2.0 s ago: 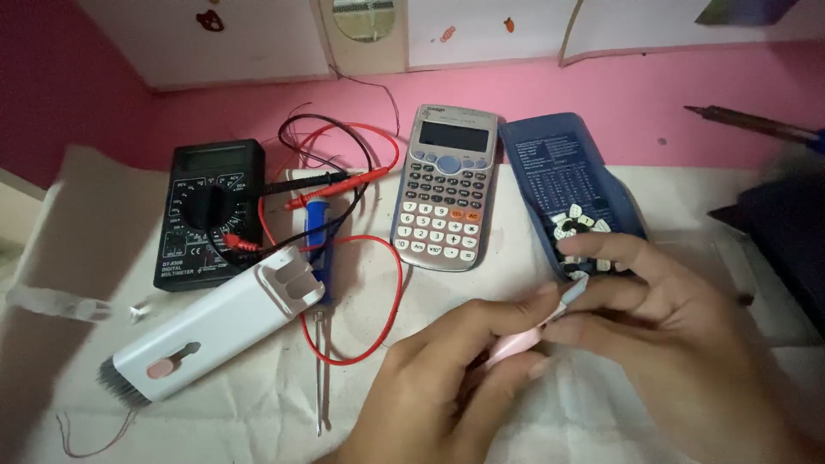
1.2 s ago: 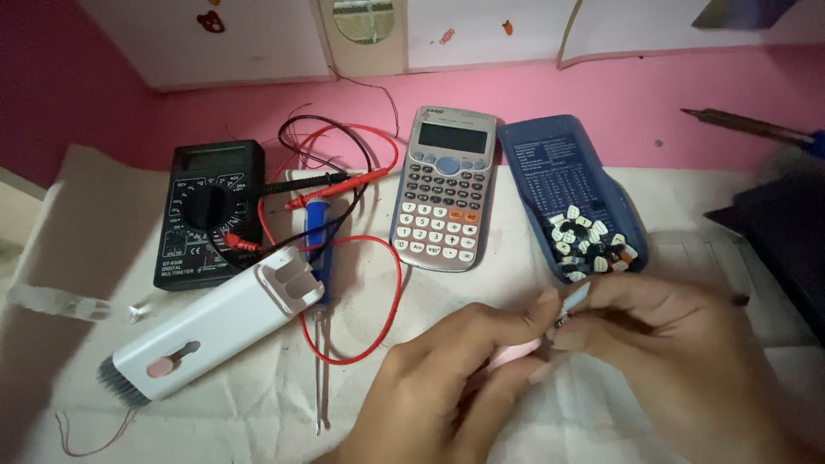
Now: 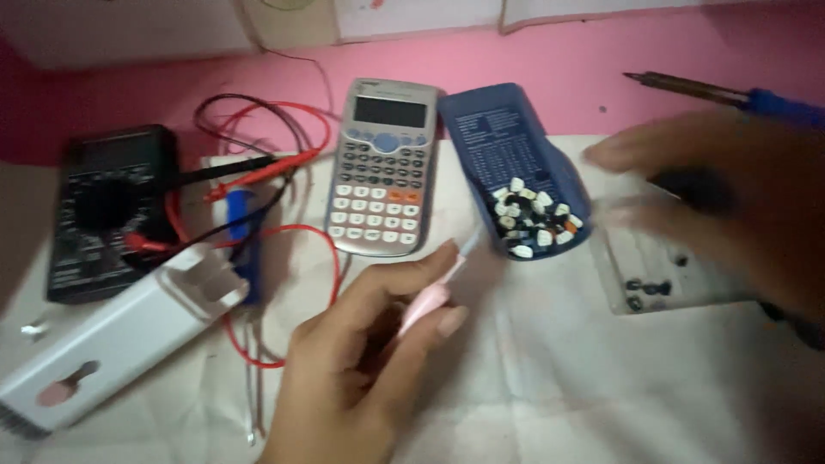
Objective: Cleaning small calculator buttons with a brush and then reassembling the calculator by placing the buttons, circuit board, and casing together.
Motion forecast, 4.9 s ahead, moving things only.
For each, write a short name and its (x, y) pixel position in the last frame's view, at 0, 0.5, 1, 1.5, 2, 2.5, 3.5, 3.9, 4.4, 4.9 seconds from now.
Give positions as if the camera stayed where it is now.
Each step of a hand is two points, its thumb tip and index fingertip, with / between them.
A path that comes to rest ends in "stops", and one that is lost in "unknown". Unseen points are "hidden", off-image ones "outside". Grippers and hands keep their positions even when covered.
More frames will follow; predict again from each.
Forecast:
pink cleaning pen brush with grey tip: (432, 296) (429, 285) (433, 286) (445, 304) (446, 304) (442, 301) (457, 323) stops
small black calculator button: hidden (680, 259) (623, 265) (558, 271) (484, 278) (486, 276) (510, 291) stops
left hand: (454, 319)/(458, 269) (453, 308)/(446, 252) (457, 308)/(449, 256) (472, 330)/(470, 269) (467, 330)/(464, 259) (465, 324)/(461, 256) (475, 340)/(479, 286) (479, 342)/(483, 289) (478, 340)/(481, 294) (479, 342)/(473, 309)
right hand: (610, 212)/(602, 155) (694, 268)/(686, 262) (701, 251)/(695, 260) (525, 287)/(508, 278) (506, 288)/(485, 271) (511, 286)/(499, 261) (512, 306)/(514, 285) (515, 307)/(521, 287) (519, 299)/(522, 283) (513, 305)/(521, 284)

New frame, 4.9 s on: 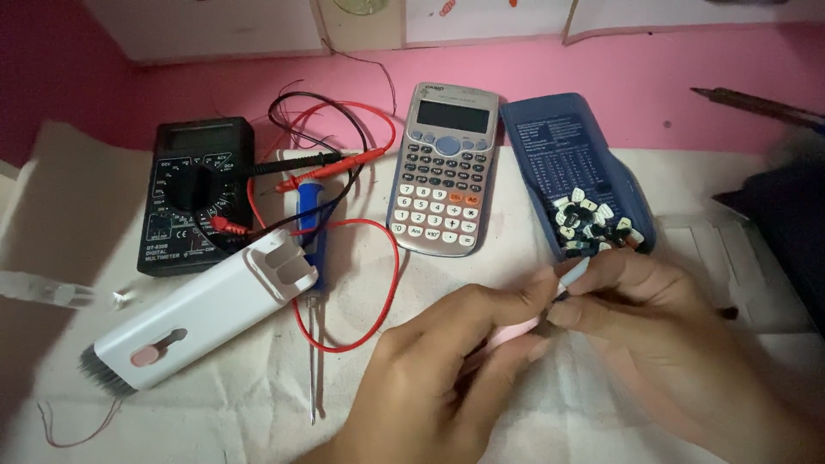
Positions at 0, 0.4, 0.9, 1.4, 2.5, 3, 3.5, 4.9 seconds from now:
pink cleaning pen brush with grey tip: (522, 326) (523, 328) (525, 316) (526, 310) (505, 301) (513, 307) (521, 314) (524, 319)
small black calculator button: (561, 296) (564, 297) (557, 288) (547, 295) (553, 273) (558, 272) hidden hidden
left hand: (543, 346)/(537, 313) (550, 348)/(549, 311) (552, 337)/(556, 311) (539, 326)/(557, 286) (527, 324)/(522, 263) (539, 329)/(535, 259) (546, 339)/(544, 275) (549, 346)/(540, 297)
right hand: (561, 315)/(572, 294) (564, 308)/(572, 289) (559, 307)/(570, 284) (561, 302)/(566, 261) (569, 295)/(558, 257) (579, 282)/(560, 269) (559, 293)/(548, 290) (561, 292)/(552, 296)

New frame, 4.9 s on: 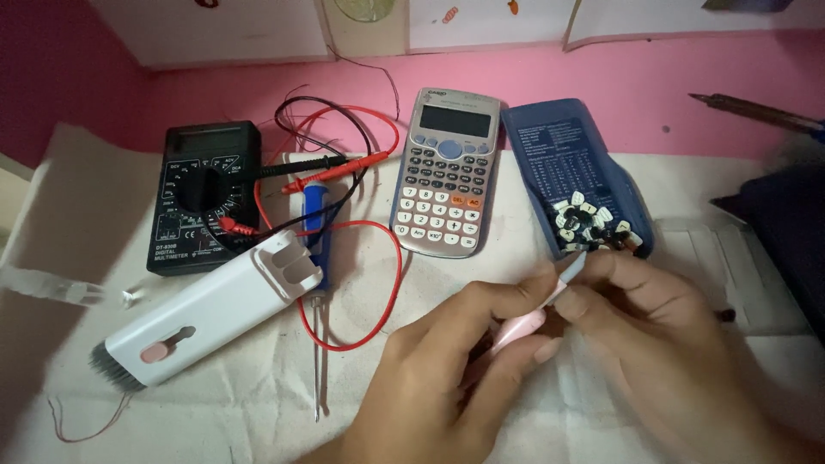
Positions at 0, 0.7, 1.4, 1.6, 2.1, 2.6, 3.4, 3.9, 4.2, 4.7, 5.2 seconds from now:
pink cleaning pen brush with grey tip: (526, 324) (529, 325) (525, 322) (495, 299) (480, 286) (470, 278) (478, 282) (488, 286) (517, 308) (516, 322) (520, 325)
small black calculator button: hidden hidden hidden hidden (695, 306) (695, 306) (687, 298) (599, 288) (545, 282) (549, 300) (568, 286)
left hand: (551, 350)/(541, 301) (554, 354)/(547, 301) (553, 349)/(546, 298) (523, 321)/(516, 270) (506, 303)/(498, 253) (491, 298)/(481, 252) (500, 297)/(495, 255) (513, 302)/(503, 251) (544, 338)/(538, 272) (547, 347)/(540, 302) (548, 351)/(541, 311)
right hand: (562, 296)/(553, 301) (557, 307)/(555, 288) (560, 305)/(547, 260) (619, 238)/(610, 246) (653, 196)/(643, 195) (714, 296)/(696, 297) (686, 303)/(680, 301) (598, 273)/(585, 243) (546, 299)/(546, 281) (555, 306)/(572, 286) (570, 299)/(591, 261)

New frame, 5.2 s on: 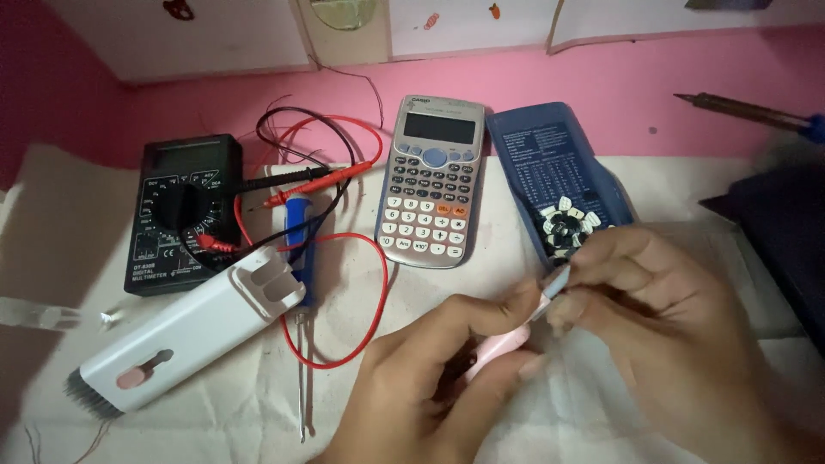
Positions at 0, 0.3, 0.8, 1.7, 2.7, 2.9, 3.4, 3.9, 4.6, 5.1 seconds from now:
pink cleaning pen brush with grey tip: (507, 340) (508, 342) (494, 320) (509, 341) (518, 351) (512, 343) (501, 332) (504, 329) (500, 323) (500, 321)
small black calculator button: (558, 295) (543, 316) (552, 288) hidden hidden hidden (561, 293) (547, 300) (538, 304) (532, 307)
left hand: (535, 367)/(528, 324) (536, 367)/(528, 323) (523, 345)/(518, 297) (534, 367)/(527, 310) (539, 365)/(548, 337) (536, 365)/(539, 318) (528, 353)/(529, 304) (532, 355)/(535, 298) (528, 344)/(532, 273) (531, 349)/(519, 265)
right hand: (561, 307)/(581, 268) (544, 325)/(563, 296) (565, 302)/(547, 275) (560, 324)/(538, 298) (546, 341)/(546, 308) (547, 329)/(554, 279) (561, 314)/(569, 283) (572, 316)/(551, 289) (563, 297)/(542, 302) (554, 312)/(526, 295)

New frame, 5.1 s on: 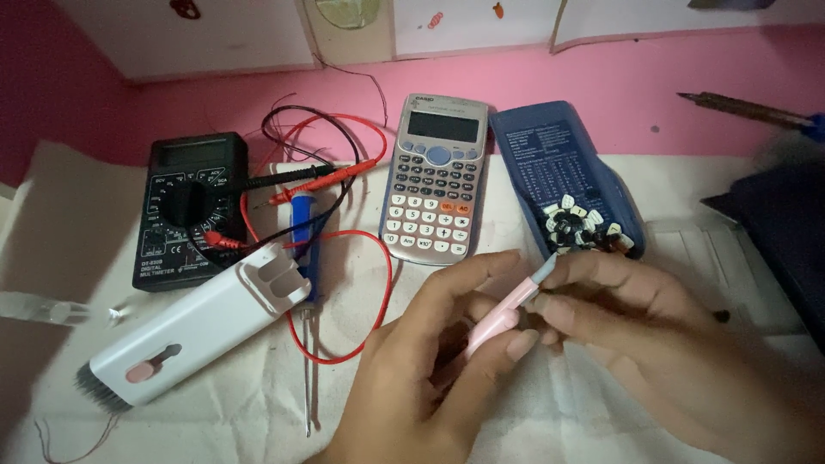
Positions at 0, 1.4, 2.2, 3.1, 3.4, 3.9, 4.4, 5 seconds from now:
pink cleaning pen brush with grey tip: (500, 317) (510, 339) (506, 335) (461, 296) (462, 295) (463, 290) stops
left hand: (531, 344)/(519, 261) (539, 355)/(542, 332) (534, 352)/(540, 322) (490, 308)/(491, 260) (491, 311)/(486, 262) (492, 306)/(483, 253) (480, 298)/(467, 246) (482, 305)/(477, 252)
right hand: (554, 309)/(527, 293) (549, 325)/(563, 279) (545, 322)/(562, 272) (608, 220)/(604, 213) (678, 235)/(670, 221) (709, 319)/(702, 314) (689, 317)/(677, 305) (684, 321)/(689, 322)

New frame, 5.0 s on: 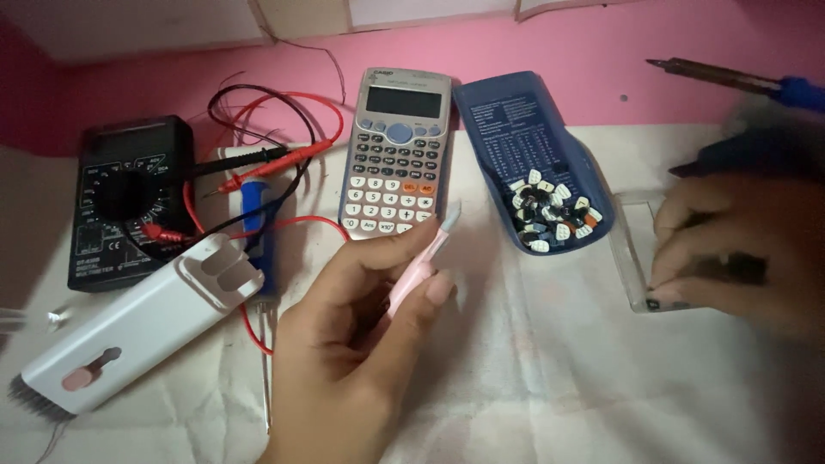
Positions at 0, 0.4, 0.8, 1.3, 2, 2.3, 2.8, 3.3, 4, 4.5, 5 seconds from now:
pink cleaning pen brush with grey tip: (415, 273) (415, 279) (444, 302) (462, 314) (463, 321) (465, 320) (465, 318) (465, 308) (460, 318) (442, 299) (460, 320)
small black calculator button: (661, 281) (656, 279) (530, 267) (495, 280) (501, 282) (503, 281) (506, 283) (505, 280) (502, 286) (507, 267) (496, 297)
left hand: (441, 288)/(436, 233) (442, 290)/(436, 236) (476, 322)/(473, 255) (494, 338)/(482, 256) (496, 343)/(491, 289) (496, 339)/(492, 290) (491, 331)/(500, 300) (482, 326)/(496, 268) (489, 335)/(488, 300) (481, 316)/(473, 252) (494, 337)/(496, 278)
right hand: (652, 293)/(658, 294) (665, 271)/(652, 272) (546, 277)/(543, 269) (515, 288)/(481, 264) (513, 300)/(509, 281) (512, 297)/(513, 282) (516, 295)/(511, 288) (521, 295)/(516, 274) (515, 300)/(510, 283) (528, 284)/(510, 256) (515, 306)/(488, 288)

